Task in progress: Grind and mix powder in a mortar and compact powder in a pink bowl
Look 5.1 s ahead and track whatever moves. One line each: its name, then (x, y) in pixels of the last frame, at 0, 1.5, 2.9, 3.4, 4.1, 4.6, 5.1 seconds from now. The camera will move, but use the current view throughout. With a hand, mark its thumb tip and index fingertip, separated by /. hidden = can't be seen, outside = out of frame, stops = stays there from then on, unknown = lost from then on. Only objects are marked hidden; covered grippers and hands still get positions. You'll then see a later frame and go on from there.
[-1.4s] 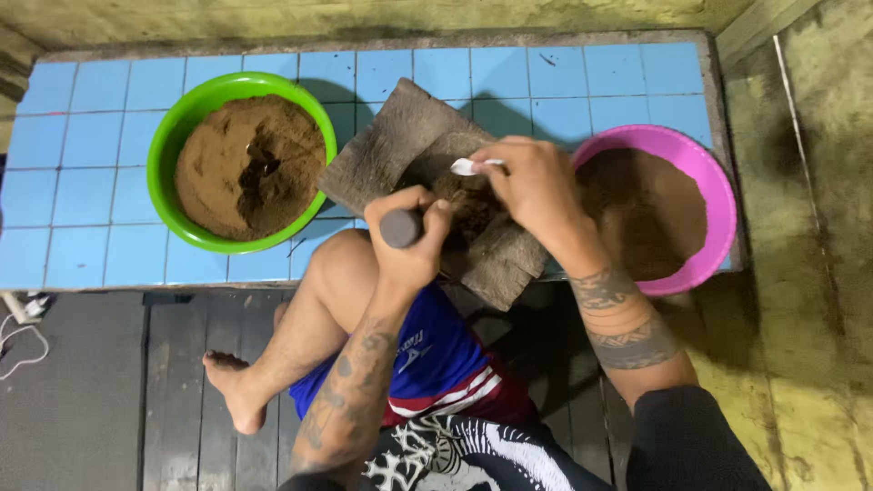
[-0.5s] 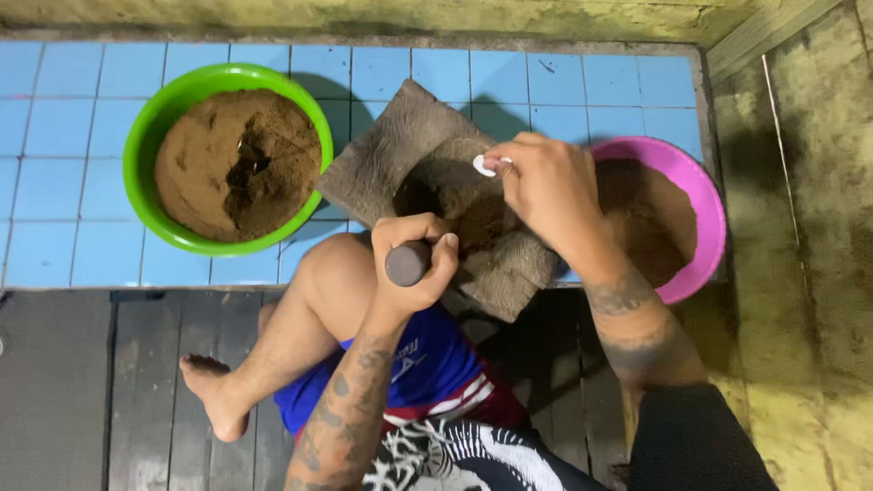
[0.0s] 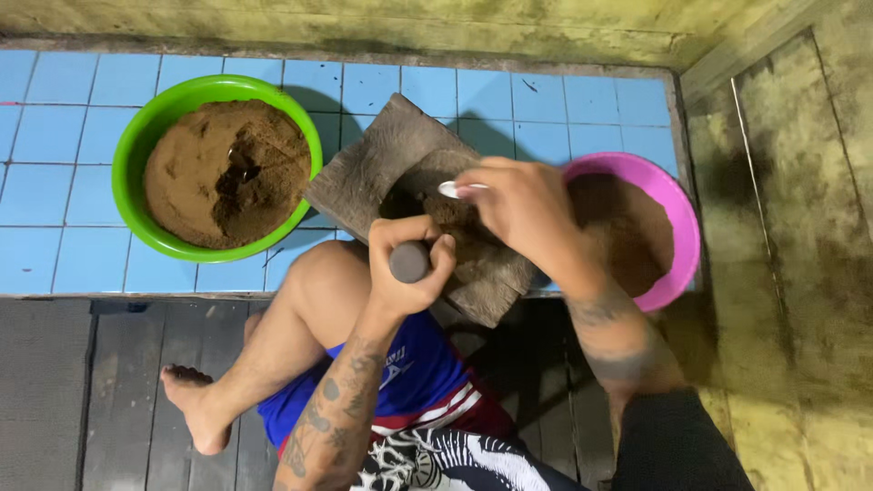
dark wooden pestle: (412, 259) (388, 256) (386, 266) (420, 273) (395, 300) (378, 288) (397, 291)
small white plastic spoon: (460, 188) (438, 169) (448, 179) (450, 167) hidden hidden hidden
left hand: (446, 237)/(427, 266) (432, 234)/(415, 263) (431, 243)/(416, 271) (456, 250)/(433, 274) (445, 271)/(430, 303) (426, 258)/(414, 294) (441, 258)/(421, 301)
right hand: (469, 189)/(458, 189) (465, 161)/(431, 175) (457, 175)/(446, 182) (457, 159)/(446, 167) (446, 229)/(435, 231) (459, 228)/(441, 241) (451, 210)/(449, 217)

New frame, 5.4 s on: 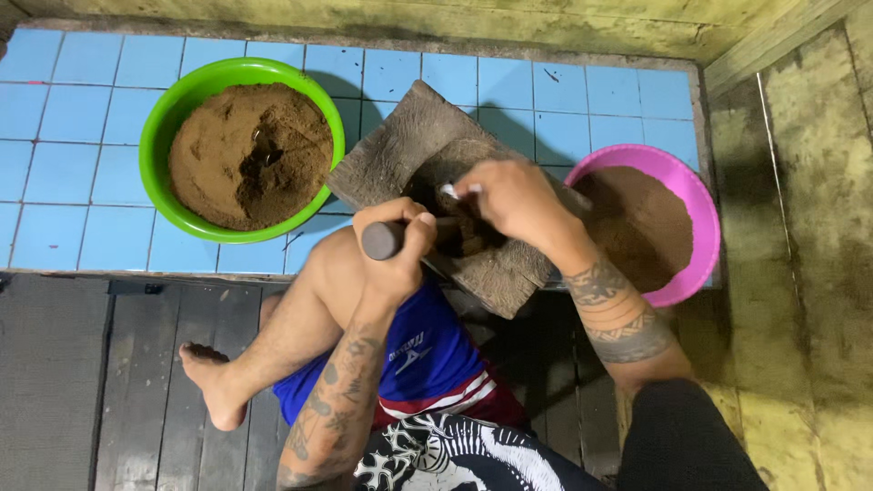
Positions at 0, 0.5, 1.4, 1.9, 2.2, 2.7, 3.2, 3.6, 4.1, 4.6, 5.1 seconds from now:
dark wooden pestle: (389, 237) (415, 256) (417, 249) (445, 261) (406, 256) (420, 274) (400, 279) (432, 279) (430, 264) stops
small white plastic spoon: (457, 190) (507, 201) (500, 174) (482, 167) (470, 202) (479, 196) (474, 203) hidden hidden hidden (470, 177)
left hand: (428, 213)/(420, 244) (458, 230)/(439, 262) (459, 226)/(443, 253) (484, 232)/(465, 260) (451, 230)/(435, 265) (474, 248)/(444, 280) (457, 252)/(432, 286) (480, 250)/(458, 283) (475, 239)/(454, 270) (473, 242)/(449, 271) (474, 236)/(448, 264)
right hand: (473, 186)/(457, 194) (514, 192)/(514, 200) (507, 174)/(497, 176) (482, 161)/(487, 170) (496, 209)/(479, 209) (478, 193)/(481, 203) (485, 199)/(478, 214) (451, 204)/(447, 209) (475, 183)/(463, 193) (484, 186)/(470, 199) (479, 173)/(460, 177)

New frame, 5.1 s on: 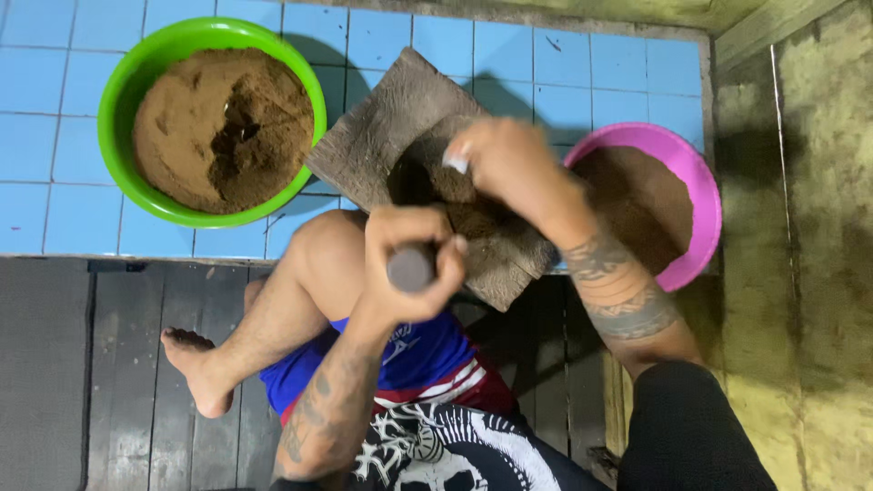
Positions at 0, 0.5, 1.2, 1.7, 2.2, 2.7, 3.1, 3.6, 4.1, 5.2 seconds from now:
dark wooden pestle: (412, 266) (408, 243) (407, 276) (412, 290) (426, 295) (392, 259) (401, 245) (391, 241) (387, 243) (412, 300)
small white plastic spoon: (458, 161) (479, 152) (460, 187) (454, 174) (456, 170) (468, 173) (497, 193) (514, 201) (476, 164) (454, 172)
left hand: (460, 238)/(431, 268) (451, 218)/(428, 251) (458, 241)/(426, 281) (471, 255)/(437, 295) (475, 259)/(444, 297) (437, 221)/(413, 267) (444, 216)/(419, 248) (436, 211)/(418, 247) (434, 215)/(427, 243) (469, 269)/(431, 305)
right hand: (469, 157)/(447, 161) (488, 144)/(481, 160) (454, 195)/(464, 209) (451, 177)/(456, 192) (451, 168)/(435, 184) (475, 189)/(472, 196) (494, 189)/(489, 196) (516, 192)/(513, 202) (477, 157)/(474, 169) (444, 173)/(458, 192)

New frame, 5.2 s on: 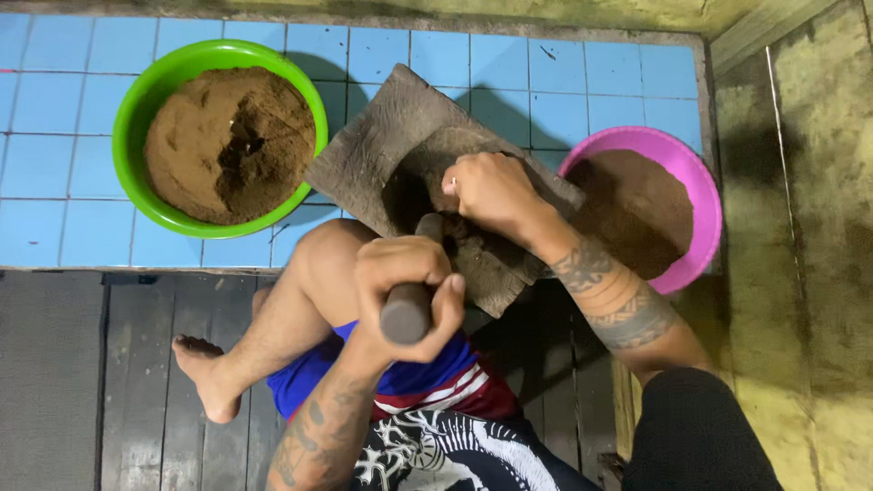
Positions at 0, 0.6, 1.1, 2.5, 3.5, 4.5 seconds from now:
dark wooden pestle: (409, 303) (412, 302) (411, 311) (397, 264) (396, 263) (364, 215)
small white plastic spoon: (454, 183) (463, 182) (470, 182) (492, 224) (476, 219) (472, 214)
left hand: (463, 272)/(429, 308) (464, 269)/(432, 306) (462, 272)/(430, 314) (438, 234)/(416, 267) (433, 230)/(414, 264) (406, 193)/(391, 224)
right hand: (445, 183)/(459, 202) (471, 166)/(454, 184) (474, 182)/(469, 192) (490, 219)/(489, 221) (472, 211)/(472, 218) (471, 213)/(470, 216)

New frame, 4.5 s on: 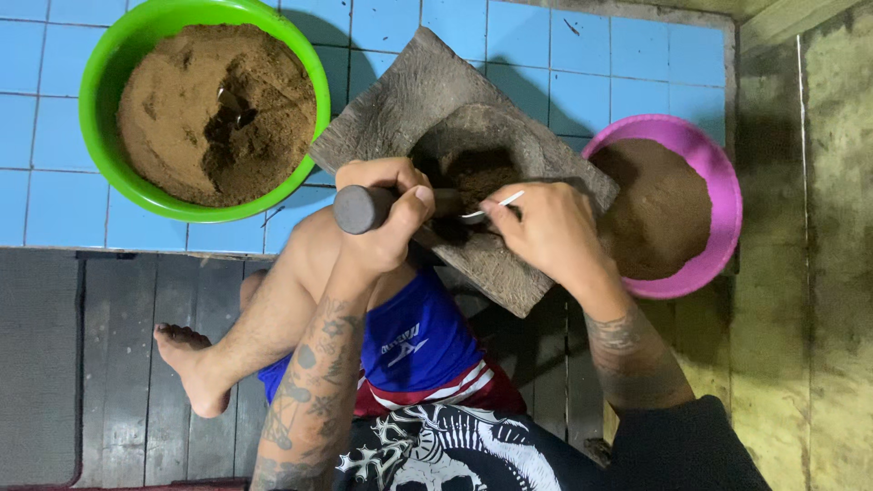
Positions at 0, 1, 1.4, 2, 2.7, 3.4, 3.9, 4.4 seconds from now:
dark wooden pestle: (378, 207) (368, 215) (366, 215) (463, 281) (442, 273) (442, 296) (432, 301) (404, 301)
small white plastic spoon: (492, 206) (526, 201) (511, 173) (512, 157) (522, 140) (489, 175) (495, 162) (499, 165)
left hand: (428, 184)/(408, 217) (420, 188)/(403, 224) (420, 190)/(405, 226) (512, 254)/(485, 290) (487, 245)/(462, 279) (501, 263)/(461, 308) (497, 263)/(457, 309) (471, 262)/(435, 309)
right hand: (492, 205)/(489, 207) (534, 192)/(522, 198) (512, 170)/(504, 173) (504, 150)/(507, 155) (533, 141)/(516, 141) (499, 159)/(486, 178) (518, 154)/(496, 164) (509, 156)/(495, 168)

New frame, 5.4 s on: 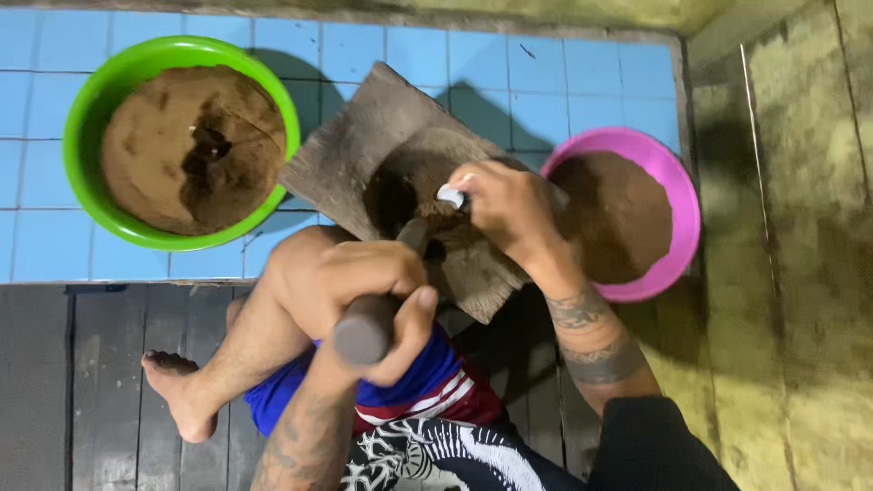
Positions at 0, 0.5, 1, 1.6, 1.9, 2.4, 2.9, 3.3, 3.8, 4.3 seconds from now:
dark wooden pestle: (371, 318) (398, 307) (387, 312) (361, 271) (366, 268) (367, 272) (369, 274) (361, 281) (385, 266) (383, 268)
small white plastic spoon: (456, 192) (445, 185) (471, 189) (466, 223) (456, 222) (465, 186) (465, 197) (457, 168) (441, 174) (433, 185)
left hand: (430, 280)/(400, 321) (449, 277)/(417, 312) (441, 277)/(409, 315) (407, 246)/(391, 277) (413, 243)/(397, 271) (416, 240)/(393, 275) (413, 242)/(390, 278) (408, 250)/(387, 282) (431, 241)/(408, 274) (429, 241)/(403, 273)
right hand: (453, 180)/(445, 186) (444, 173)/(435, 188) (470, 185)/(474, 185) (461, 219)/(460, 219) (448, 221)/(445, 220) (457, 175)/(462, 181) (463, 192)/(464, 194) (466, 167)/(451, 168) (446, 181)/(440, 178) (448, 189)/(431, 191)

